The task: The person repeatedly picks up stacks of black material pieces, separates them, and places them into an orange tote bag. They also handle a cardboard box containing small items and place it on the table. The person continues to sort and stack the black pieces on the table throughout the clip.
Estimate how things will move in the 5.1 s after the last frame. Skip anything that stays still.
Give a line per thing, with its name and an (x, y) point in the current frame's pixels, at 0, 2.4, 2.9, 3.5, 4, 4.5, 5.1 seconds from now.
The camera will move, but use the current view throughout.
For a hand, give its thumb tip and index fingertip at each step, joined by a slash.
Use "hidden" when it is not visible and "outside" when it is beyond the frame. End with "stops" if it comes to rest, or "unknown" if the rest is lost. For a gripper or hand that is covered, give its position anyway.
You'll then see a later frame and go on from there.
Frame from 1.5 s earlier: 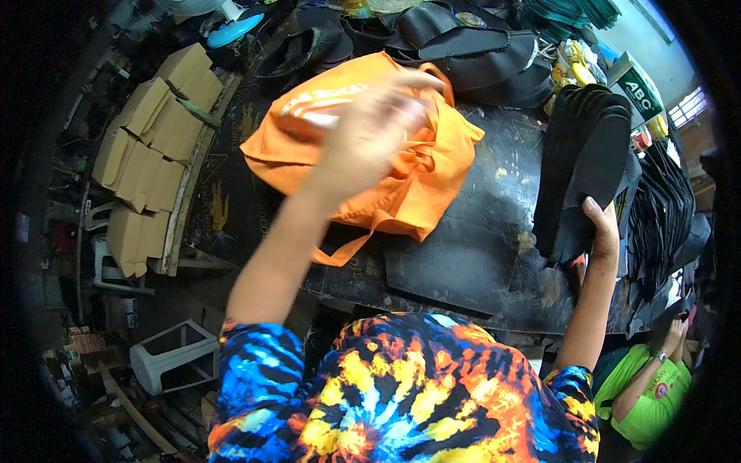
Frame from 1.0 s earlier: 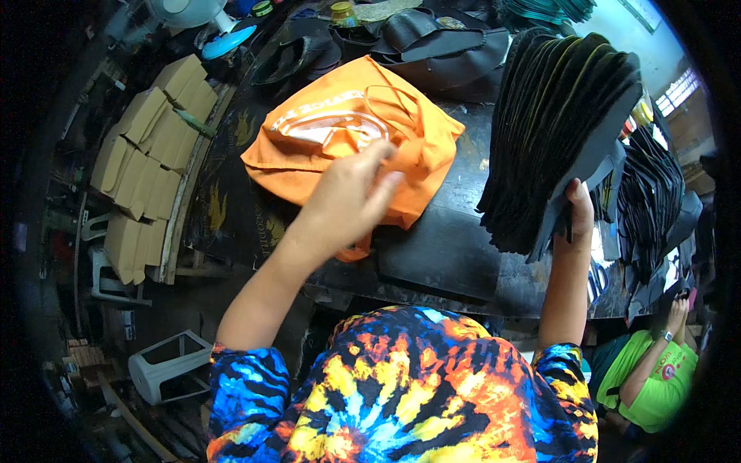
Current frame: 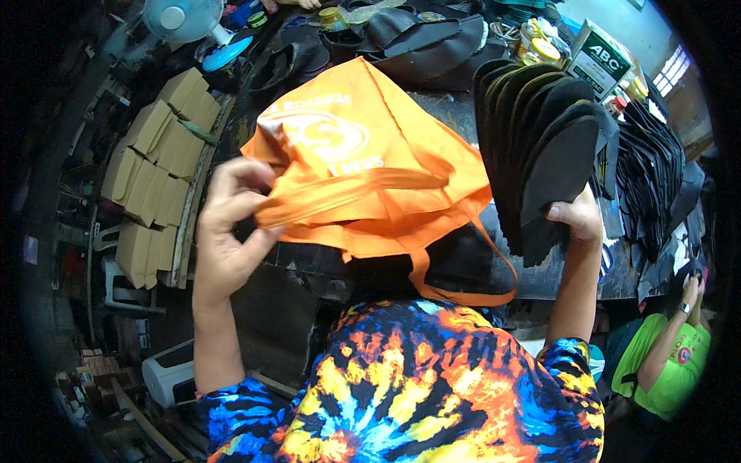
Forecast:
orange tote bag: (365, 168) hidden (319, 119) (322, 131) (328, 129) (291, 130) (271, 147)
stack of black sole-shaped pieces: (538, 150) (318, 162) (350, 147) (336, 123) (343, 128) hidden hidden
right hand: (547, 220)/(536, 164) (286, 125)/(266, 99) (270, 114)/(256, 95) (262, 105)/(252, 94) (269, 109)/(258, 109) (314, 140)/(309, 134) (386, 243)/(376, 233)

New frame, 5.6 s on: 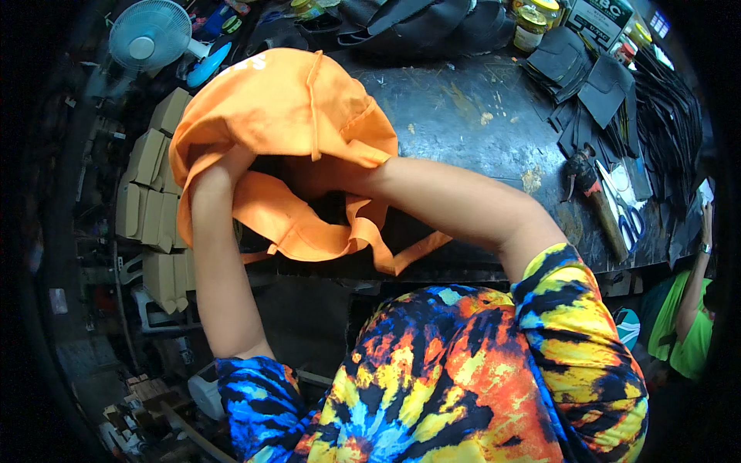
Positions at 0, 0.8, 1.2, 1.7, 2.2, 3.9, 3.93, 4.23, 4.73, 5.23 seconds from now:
orange tote bag: (284, 145) (322, 137) (329, 134) (344, 134) (357, 133) (379, 131) (378, 131) (368, 124) (358, 129) (370, 149)
left hand: (241, 123)/(232, 112) (287, 145)/(256, 121) (292, 137)/(267, 120) unknown
right hand: (268, 177)/(259, 167) (313, 167)/(309, 161) (317, 166)/(315, 162) (334, 167)/(334, 166) (364, 170)/(359, 164) (361, 137)/(345, 119) (362, 135)/(347, 117) (350, 143)/(338, 119) (346, 145)/(329, 120) (361, 174)/(357, 161)

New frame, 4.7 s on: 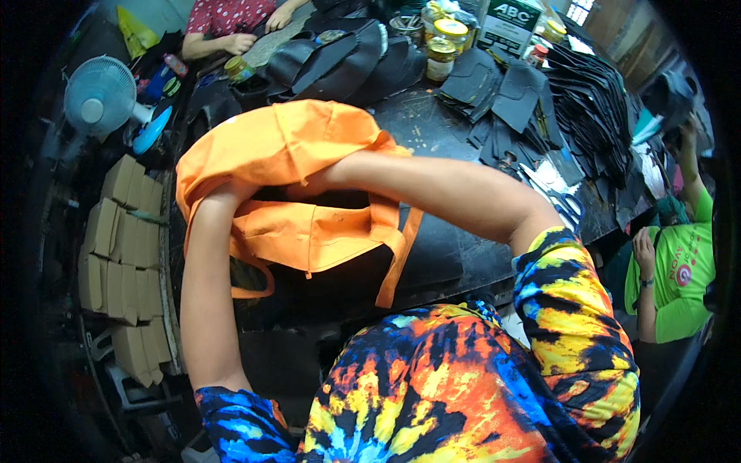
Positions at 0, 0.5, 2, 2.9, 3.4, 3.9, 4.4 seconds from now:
orange tote bag: (287, 174) (301, 191) (300, 185) (302, 216) (233, 228) (178, 265) (194, 268)
bundle of black rectangular pieces: hidden hidden hidden (699, 202) (705, 272) (710, 267) (707, 265)
left hand: (266, 162)/(248, 130) (279, 190)/(252, 156) (271, 179)/(259, 142) (285, 302)/(263, 260) (91, 235)/(108, 222) (123, 250)/(136, 235) (184, 242)/(192, 239)
right hand: (278, 191)/(260, 169) (295, 215)/(290, 204) (343, 221)/(326, 208) (697, 208)/(698, 184) (709, 240)/(712, 229) (715, 238)/(718, 225) (710, 235)/(714, 221)

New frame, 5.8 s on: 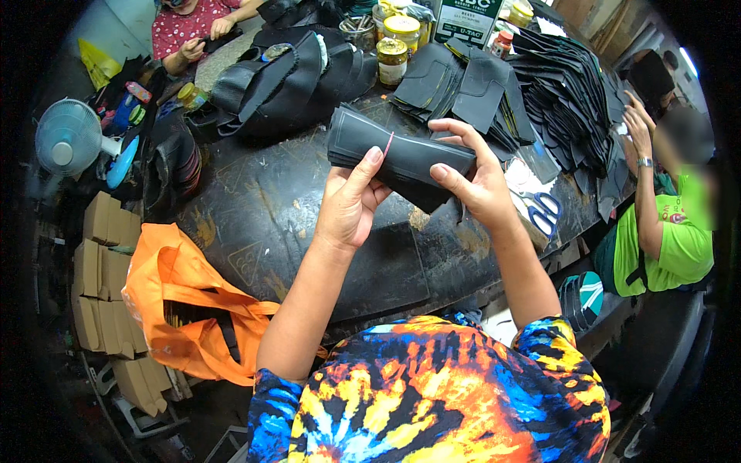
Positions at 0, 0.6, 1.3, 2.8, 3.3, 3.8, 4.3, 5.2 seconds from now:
bundle of black rectangular pieces: (399, 156) (362, 164) (349, 170) (311, 195) (321, 194) (360, 190) (379, 192) (353, 193)
red rubber band: (388, 145) (348, 159) (324, 164) (310, 175) (318, 174) (361, 175) (375, 172) (418, 174)
left hand: (368, 149)/(382, 139) (308, 155)/(341, 151) (296, 164)/(325, 156) (297, 203)/(342, 151) (300, 201)/(347, 152) (375, 200)/(378, 164) (398, 207)/(383, 162) (370, 209)/(358, 180)
right hand: (431, 171)/(435, 131) (417, 157)/(399, 148) (415, 148)/(392, 142) (352, 182)/(348, 167) (415, 149)/(418, 146) (425, 189)/(422, 180) (399, 173)/(399, 165) (423, 171)/(425, 159)

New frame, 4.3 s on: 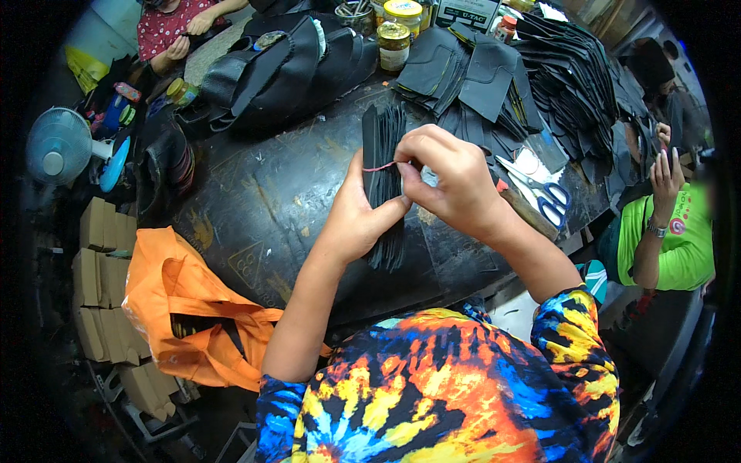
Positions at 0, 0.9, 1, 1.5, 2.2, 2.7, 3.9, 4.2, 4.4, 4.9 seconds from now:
bundle of black rectangular pieces: (384, 185) (357, 186) (359, 186) (398, 163) (327, 161) (322, 162) (321, 163) (331, 161) (323, 167) (331, 166)
red rubber band: (382, 167) (422, 163) (422, 163) hidden hidden hidden hidden hidden hidden hidden
left hand: (405, 201)/(388, 153) (375, 202)/(362, 172) (379, 199)/(363, 166) (378, 175)/(360, 150) (338, 167)/(337, 145) (335, 169)/(333, 148) (336, 175)/(333, 150) (331, 174)/(333, 151) (328, 172)/(331, 153) (338, 175)/(337, 152)
right hand: (406, 167)/(406, 159) (427, 160)/(429, 148) (425, 157)/(428, 142) (409, 132)/(384, 144) (339, 155)/(344, 134) (355, 143)/(361, 141) (352, 146)/(363, 138) (377, 118)/(380, 110) (390, 109)/(382, 104) (351, 150)/(353, 136)

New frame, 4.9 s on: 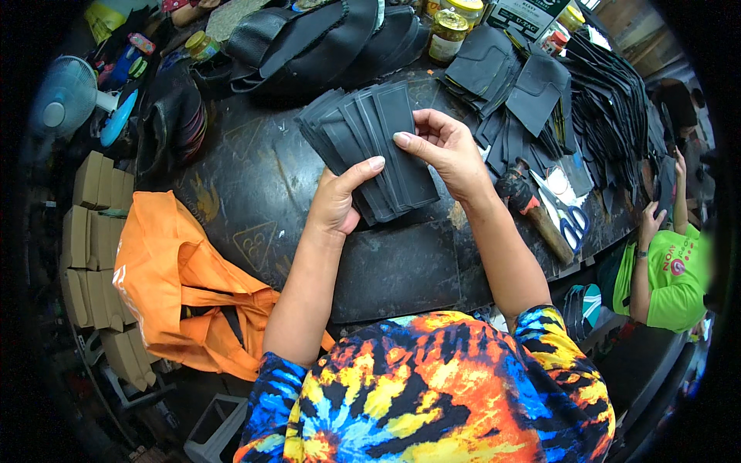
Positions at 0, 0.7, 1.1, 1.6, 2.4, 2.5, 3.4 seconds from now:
bundle of black rectangular pieces: (370, 150) (378, 151) (365, 156) (377, 154) stops
left hand: (380, 162)/(377, 136) (355, 158)/(374, 139) (371, 154)/(380, 133) (382, 164)/(374, 138) (371, 165)/(372, 137) (374, 166)/(373, 137) (377, 164)/(374, 136)
right hand: (398, 139)/(399, 123) (402, 145)/(396, 130) (439, 116)/(434, 94) (395, 144)/(395, 128) (435, 122)/(431, 102) (415, 139)/(413, 120) (417, 132)/(413, 121)

